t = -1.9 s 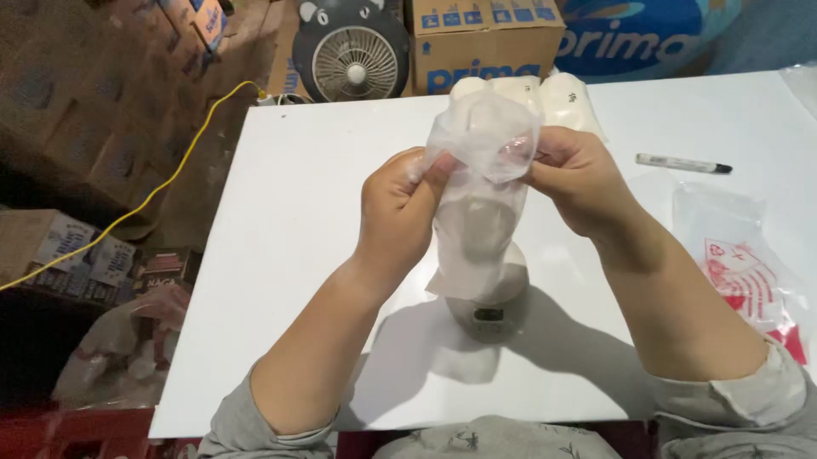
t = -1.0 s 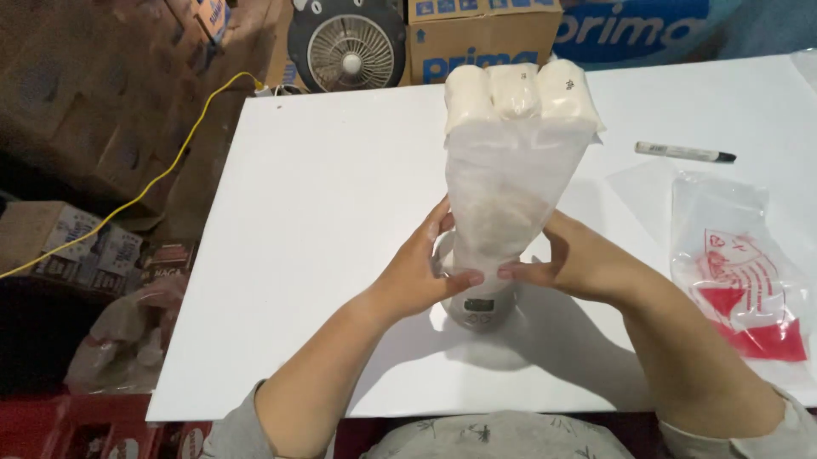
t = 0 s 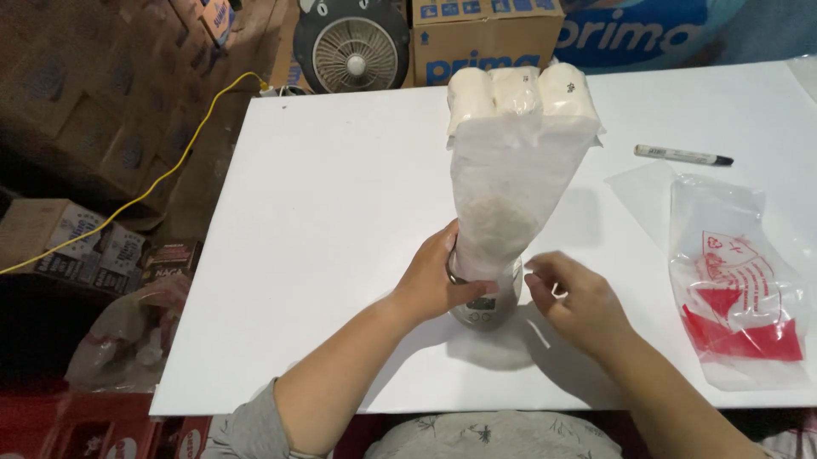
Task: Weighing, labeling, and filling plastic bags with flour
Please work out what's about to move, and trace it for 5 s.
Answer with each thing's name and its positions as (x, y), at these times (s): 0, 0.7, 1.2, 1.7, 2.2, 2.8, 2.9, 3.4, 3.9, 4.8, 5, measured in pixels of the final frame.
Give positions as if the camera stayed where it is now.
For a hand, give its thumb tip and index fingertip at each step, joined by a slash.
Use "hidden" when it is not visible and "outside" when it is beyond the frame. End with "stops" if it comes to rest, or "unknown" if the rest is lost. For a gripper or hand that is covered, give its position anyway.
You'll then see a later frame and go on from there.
clear plastic bag of flour: (500, 210) (495, 185) (495, 194) (509, 195) (529, 179) (523, 178) (522, 178) (516, 177) (507, 197) (514, 200) (516, 202)
left hand: (496, 291)/(478, 216) (499, 269)/(474, 197) (503, 270)/(477, 203) (504, 258)/(479, 182) (489, 247)/(475, 185) (489, 245)/(473, 190) (488, 244)/(471, 191) (486, 252)/(465, 193) (489, 269)/(448, 185) (490, 263)/(475, 201) (501, 268)/(468, 185)
right hand: (527, 283)/(528, 266) (448, 258)/(472, 196) (486, 267)/(505, 215) (500, 260)/(519, 218) (504, 259)/(522, 219) (506, 254)/(522, 208) (507, 255)/(523, 208) (502, 252)/(517, 215) (564, 255)/(530, 181) (496, 271)/(509, 223) (501, 269)/(514, 218)

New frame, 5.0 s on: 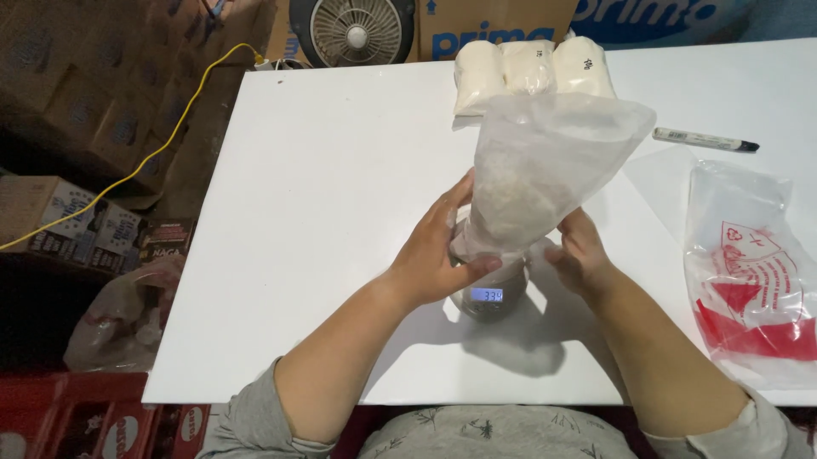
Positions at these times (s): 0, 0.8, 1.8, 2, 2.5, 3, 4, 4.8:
clear plastic bag of flour: (526, 187) (523, 191) (515, 195) (511, 201) (439, 174) (481, 192) (447, 226) (466, 222)
round digital kitchen scale: (490, 282) (490, 282) (490, 282) (490, 282) (478, 281) (527, 261) (548, 251) (548, 251)
left hand: (509, 260)/(475, 169) (460, 250)/(453, 166) (488, 191)/(491, 199) (484, 187)/(484, 203) (400, 146)/(415, 167) (442, 163)/(458, 179) (443, 211)/(455, 175) (466, 231)/(475, 194)
right hand: (507, 258)/(522, 204) (511, 223)/(516, 195) (556, 150)/(524, 177) (576, 153)/(537, 173) (443, 257)/(453, 209) (499, 280)/(509, 221) (430, 252)/(422, 221) (433, 251)/(419, 228)

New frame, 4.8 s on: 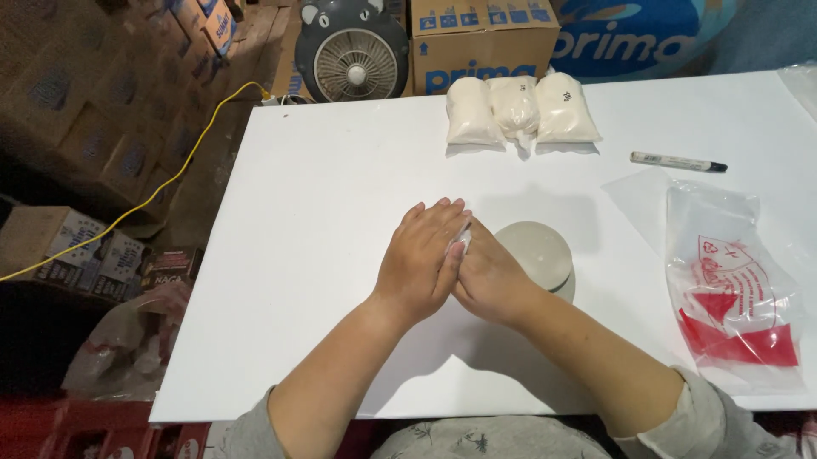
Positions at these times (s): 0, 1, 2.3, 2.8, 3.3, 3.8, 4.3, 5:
clear plastic bag of flour: (462, 240) (448, 243) (447, 254) (460, 245) (454, 237) (472, 234) (471, 234) (461, 253)
left hand: (462, 247)/(469, 214) (453, 267)/(448, 205) (456, 260)/(451, 220) (451, 241)/(454, 231) (469, 265)/(429, 186) (502, 291)/(459, 207) (490, 285)/(457, 209) (458, 246)/(469, 245)
right hand: (432, 265)/(420, 245) (441, 262)/(417, 237) (447, 269)/(429, 214) (464, 243)/(441, 210) (441, 267)/(450, 275) (443, 287)/(448, 289) (439, 293)/(449, 292) (475, 227)/(453, 191)

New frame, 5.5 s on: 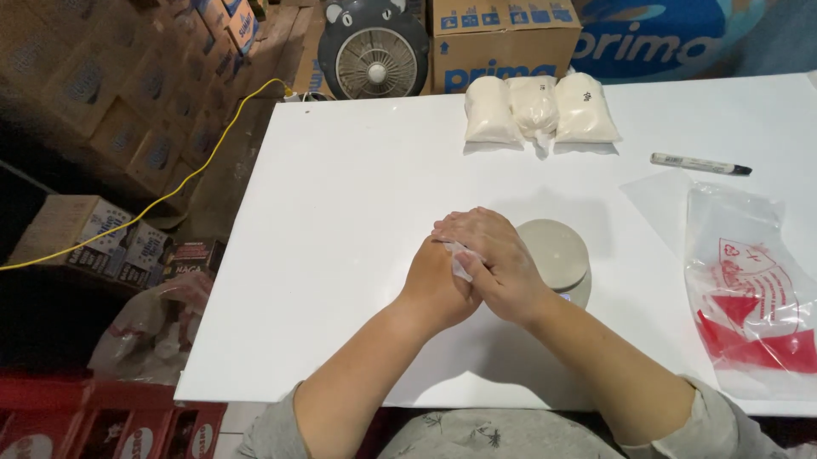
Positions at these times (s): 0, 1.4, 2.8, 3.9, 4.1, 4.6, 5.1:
clear plastic bag of flour: (460, 261) (480, 253) (480, 259) (467, 259) (448, 234) (472, 269) (452, 245)
left hand: (507, 261)/(492, 242) (502, 282)/(490, 245) (446, 207)/(471, 206) (421, 202)/(451, 216) (384, 193)/(420, 192) (440, 217)/(465, 227) (390, 197)/(428, 200)
right hand: (455, 254)/(436, 235) (497, 223)/(474, 210) (564, 247)/(466, 271) (540, 244)/(459, 287) (468, 315)/(510, 222) (538, 245)/(466, 288) (461, 314)/(499, 222)

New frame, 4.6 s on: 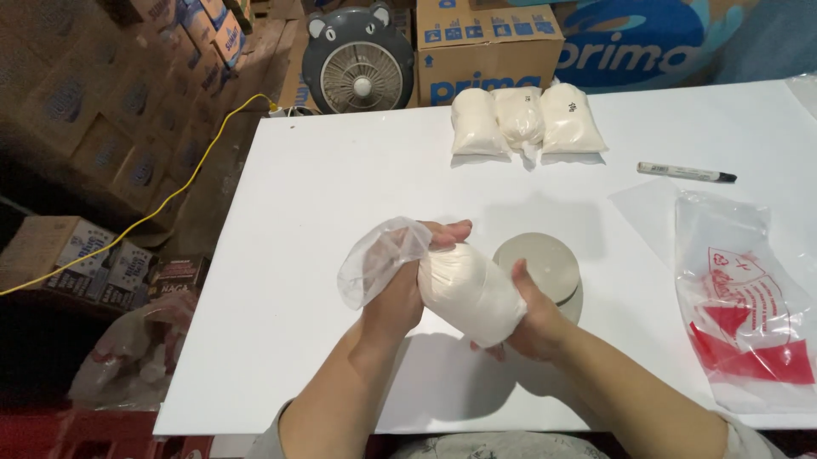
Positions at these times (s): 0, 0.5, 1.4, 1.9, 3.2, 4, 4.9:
clear plastic bag of flour: (462, 289) (441, 265) (474, 297) (468, 290) (466, 319) (470, 304) (460, 319)
left hand: (427, 239)/(454, 247) (377, 216)/(416, 218) (488, 290)/(483, 294) (499, 294)/(484, 279) (471, 273)/(472, 271) (479, 287)/(484, 282) (462, 267)/(473, 270)
right hand: (529, 261)/(458, 307) (453, 336)/(489, 241) (460, 312)/(467, 244) (483, 272)/(493, 271) (504, 290)/(486, 290) (497, 285)/(491, 282) (492, 293)/(488, 283)

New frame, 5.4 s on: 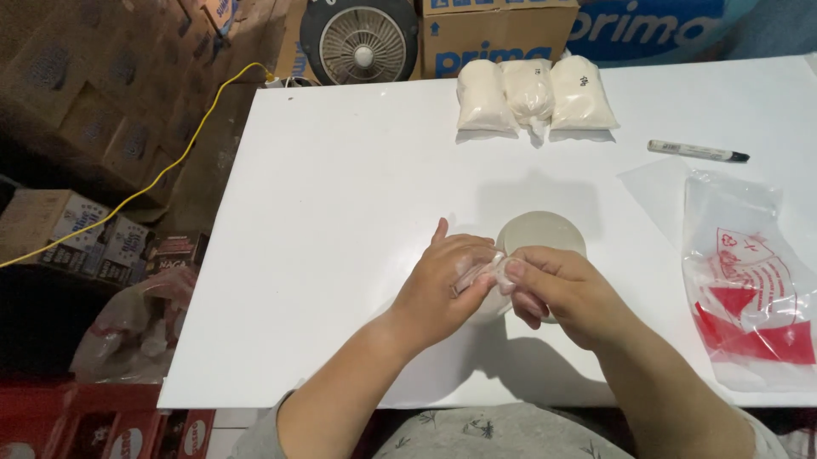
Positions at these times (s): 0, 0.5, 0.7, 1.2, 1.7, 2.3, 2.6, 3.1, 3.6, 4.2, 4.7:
clear plastic bag of flour: (486, 287) (475, 286) (476, 286) (479, 287) (470, 288) (466, 299) (471, 295) (463, 294) (468, 292) (473, 279) (474, 281)
left hand: (502, 276)/(497, 260) (476, 250)/(482, 254) (481, 260)/(483, 257) (486, 263)/(474, 266) (474, 260)/(472, 263) (476, 268)/(479, 257) (474, 260)/(482, 255) (477, 265)/(482, 251) (478, 261)/(476, 254) (472, 267)/(475, 264) (471, 272)/(477, 272)
right hand: (513, 263)/(507, 298) (495, 260)/(491, 243) (494, 267)/(488, 248) (491, 273)/(489, 265) (487, 283)/(486, 277) (484, 287)/(485, 288) (474, 296)/(476, 296) (478, 287)/(476, 274) (489, 281)/(486, 281) (492, 273)/(488, 260) (487, 270)/(483, 263)

